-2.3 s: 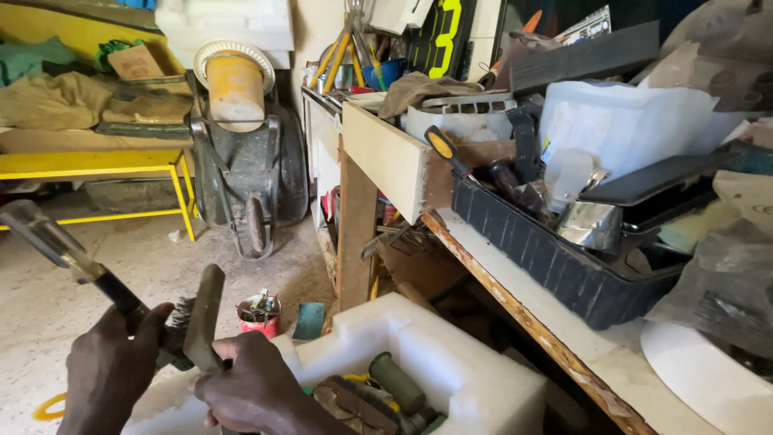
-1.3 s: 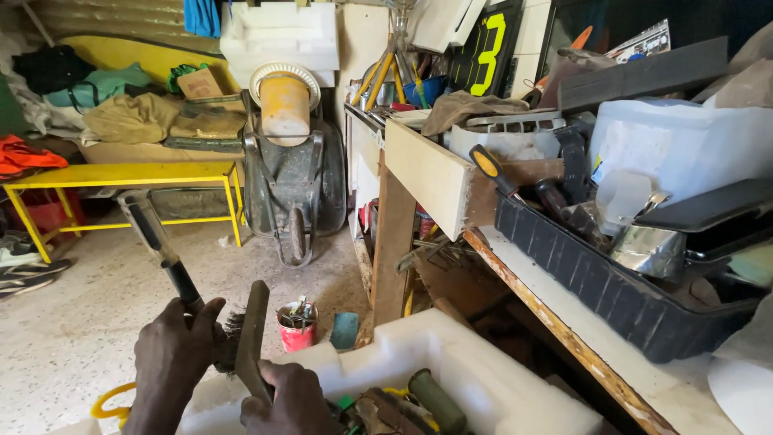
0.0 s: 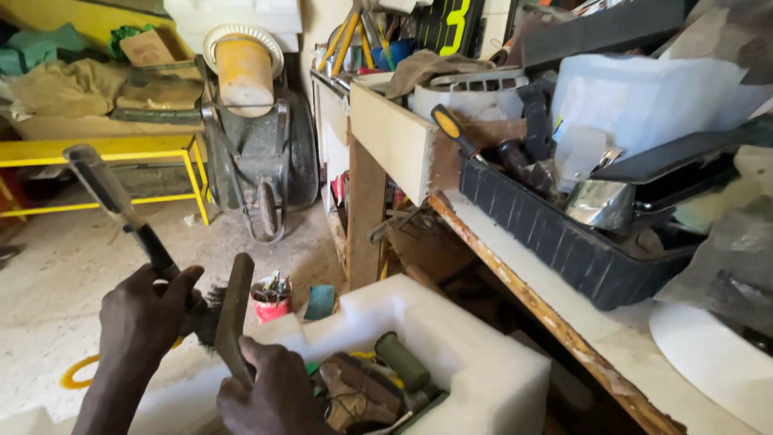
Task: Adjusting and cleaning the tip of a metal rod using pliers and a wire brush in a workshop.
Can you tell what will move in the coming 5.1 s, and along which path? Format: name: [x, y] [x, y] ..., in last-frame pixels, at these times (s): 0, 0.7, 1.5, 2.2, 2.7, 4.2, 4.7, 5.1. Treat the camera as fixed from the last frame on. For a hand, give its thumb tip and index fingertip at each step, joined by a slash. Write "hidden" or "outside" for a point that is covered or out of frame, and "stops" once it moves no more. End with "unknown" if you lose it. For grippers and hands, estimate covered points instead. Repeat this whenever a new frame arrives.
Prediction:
wire brush: [228, 343] [231, 379] [241, 377] [231, 389] [242, 365] [205, 338] [207, 339] [247, 293]
metal rod tool with yellow loop handle: [173, 278] [188, 291] [193, 294] [186, 302] [190, 308] [156, 286] [162, 292] [181, 291]
left hand: [194, 269]/[182, 286] [213, 283]/[191, 300] [219, 288]/[197, 305] [211, 291]/[190, 310] [206, 301]/[201, 308] [154, 278]/[183, 267] [144, 286]/[183, 272] [182, 320]/[211, 306]
right hand: [236, 386]/[235, 377] [229, 418]/[241, 369] [236, 413]/[222, 401] [228, 432]/[256, 395] [237, 394]/[230, 382] [210, 383]/[231, 333] [230, 392]/[244, 339] [295, 326]/[296, 293]

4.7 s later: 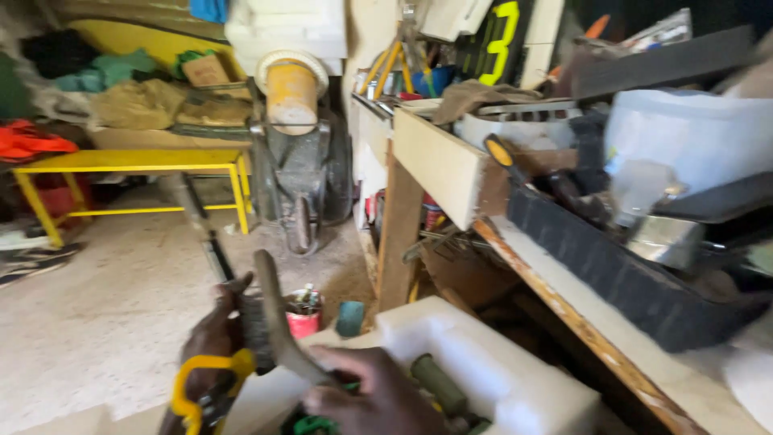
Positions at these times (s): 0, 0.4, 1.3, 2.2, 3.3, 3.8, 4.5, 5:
wire brush: [283, 343] [310, 303] [253, 277] [231, 283] [289, 270] [281, 269] [317, 272] [307, 275]
metal rod tool with yellow loop handle: [232, 296] [250, 297] [218, 292] [221, 303] [272, 287] [267, 287] [266, 281] [260, 285]
left hand: [219, 289]/[249, 279] [250, 324]/[275, 313] [207, 302]/[228, 297] [232, 332]/[238, 319] [268, 318]/[277, 297] [258, 285]/[287, 278] [253, 260]/[279, 267] [245, 272]/[272, 277]
right hand: [306, 395]/[311, 347] [352, 338]/[354, 307] [303, 287]/[303, 285] [283, 283]/[278, 284] [317, 282]/[321, 276] [307, 281]/[319, 269] [339, 281]/[334, 285] [333, 284]/[327, 288]

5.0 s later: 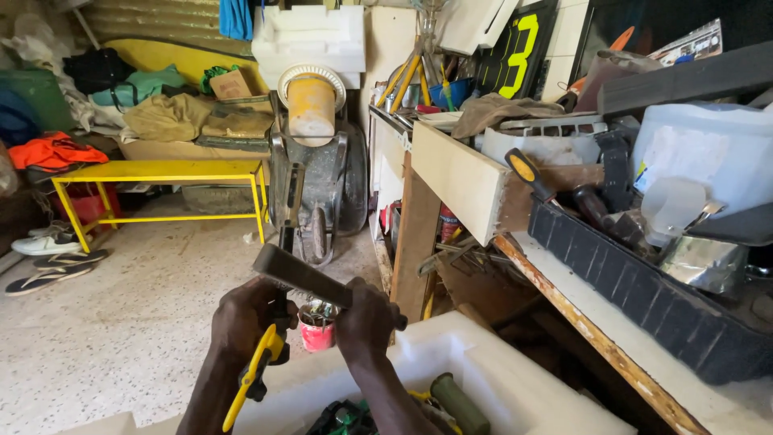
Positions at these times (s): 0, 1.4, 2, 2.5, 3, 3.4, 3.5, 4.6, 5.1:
wire brush: [326, 288] [338, 272] [329, 268] [339, 273] [349, 271] [349, 270] [358, 271] [345, 272] [341, 275]
metal rod tool with yellow loop handle: [280, 297] [270, 296] [263, 292] [283, 292] [291, 294] stops
left hand: [266, 284]/[292, 290] [266, 270]/[299, 283] [262, 279]/[281, 278] [274, 281]/[289, 265] [281, 279]/[306, 272] [284, 281]/[305, 270] [288, 277]/[307, 268] [282, 284]/[301, 288] [283, 301]/[299, 291]
right hand: [351, 298]/[345, 301] [364, 283]/[364, 273] [364, 280]/[360, 263] [366, 284]/[362, 279] [374, 283]/[369, 275] [373, 284]/[370, 276] [377, 286]/[375, 274] [372, 286]/[369, 271] [367, 289]/[366, 271]

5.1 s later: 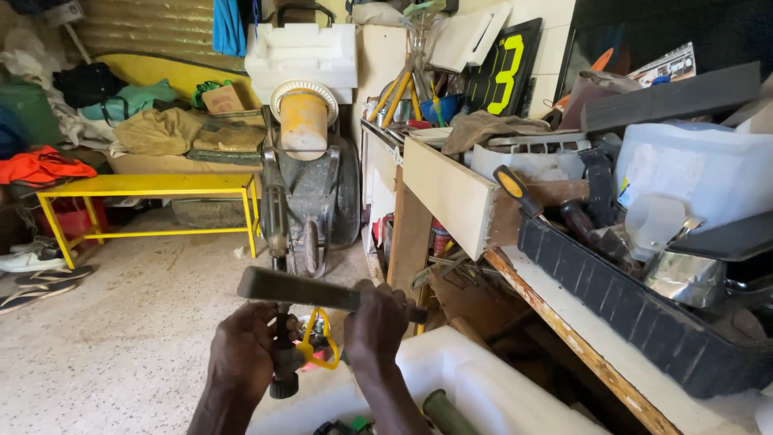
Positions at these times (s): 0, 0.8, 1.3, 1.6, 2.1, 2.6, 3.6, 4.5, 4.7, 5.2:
wire brush: [331, 295] [286, 307] [303, 300] [345, 292] [341, 293] [343, 295] [313, 298] [289, 311] [305, 304] [304, 305]
metal rod tool with yellow loop handle: [281, 319] [276, 327] [285, 327] [288, 325] [291, 324] [292, 321] [293, 329] [292, 332] [287, 332] [282, 333]
left hand: [270, 324]/[288, 313] [246, 297]/[274, 304] [245, 305]/[282, 302] [286, 310]/[289, 299] [293, 315]/[296, 296] [294, 310]/[282, 306] [307, 314]/[301, 307] [302, 324]/[303, 316] [293, 318]/[294, 314] [292, 325]/[289, 317]
right hand: [357, 308]/[356, 290] [324, 306]/[323, 285] [339, 301]/[335, 283] [367, 305]/[367, 290] [366, 304]/[364, 290] [371, 303]/[364, 293] [357, 300]/[343, 290] [326, 309]/[330, 297] [345, 308]/[346, 298] [341, 306]/[337, 295]

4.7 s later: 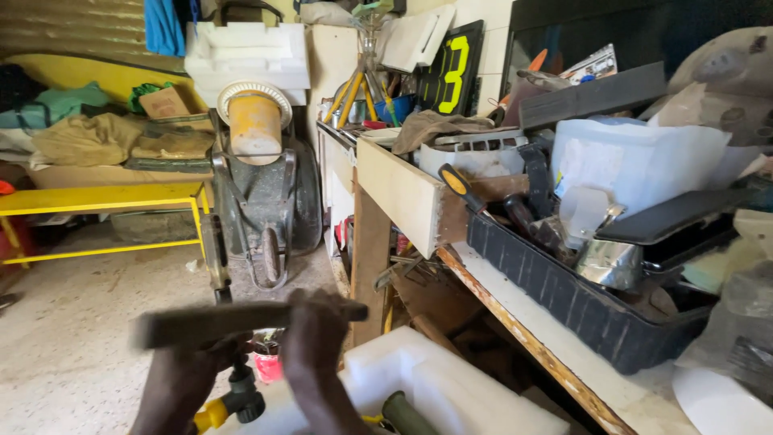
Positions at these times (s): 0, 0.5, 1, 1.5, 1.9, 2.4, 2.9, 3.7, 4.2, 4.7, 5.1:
wire brush: [254, 317] [252, 317] [234, 321] [238, 318] [251, 317] [273, 305] [252, 312] [275, 307] [268, 303] [264, 304] [221, 327]
metal rod tool with yellow loop handle: [234, 348] [227, 350] [221, 354] [221, 352] [219, 351] [215, 337] [219, 345] [222, 342] [224, 341] [229, 344] [232, 352]
left hand: [240, 333]/[241, 329] [237, 341]/[235, 333] [240, 340]/[226, 335] [244, 343]/[232, 345] [245, 341]/[231, 336] [236, 326]/[241, 335] [228, 335]/[232, 348] [228, 333]/[235, 353] [230, 334]/[230, 314] [244, 344]/[225, 303] [230, 336]/[237, 330]
right hand: [298, 317]/[298, 306] [293, 315]/[288, 304] [273, 311]/[273, 300] [276, 306]/[273, 297] [289, 314]/[286, 298] [312, 313]/[306, 295] [293, 320]/[289, 299] [305, 307]/[299, 303] [304, 304]/[297, 294] [303, 304]/[299, 291] [258, 309]/[265, 294]

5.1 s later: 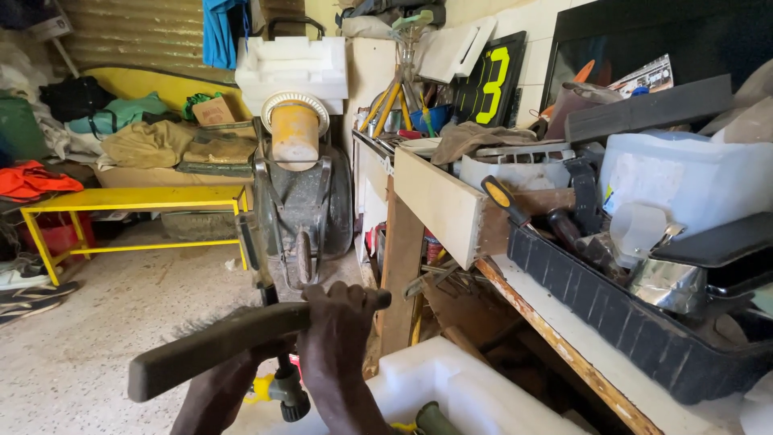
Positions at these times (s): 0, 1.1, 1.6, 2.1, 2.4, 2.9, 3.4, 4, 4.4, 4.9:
wire brush: [271, 324] [288, 315] [303, 312] [301, 315] [328, 311] [321, 311] [317, 311] [325, 308] [307, 313] [312, 313]
left hand: [281, 333]/[287, 328] [284, 333]/[279, 320] [283, 331]/[282, 322] [292, 334]/[300, 303] [291, 333]/[294, 322] [278, 335]/[287, 323] [276, 339]/[284, 318] [290, 334]/[283, 330] [287, 333]/[293, 319] [283, 336]/[279, 308]
right hand: [304, 310]/[311, 295] [323, 303]/[322, 297] [332, 311]/[331, 307] [327, 312]/[328, 304] [353, 317]/[351, 303] [348, 313]/[344, 304] [348, 312]/[342, 307] [353, 314]/[350, 296] [338, 300]/[336, 305] [343, 309]/[341, 299]

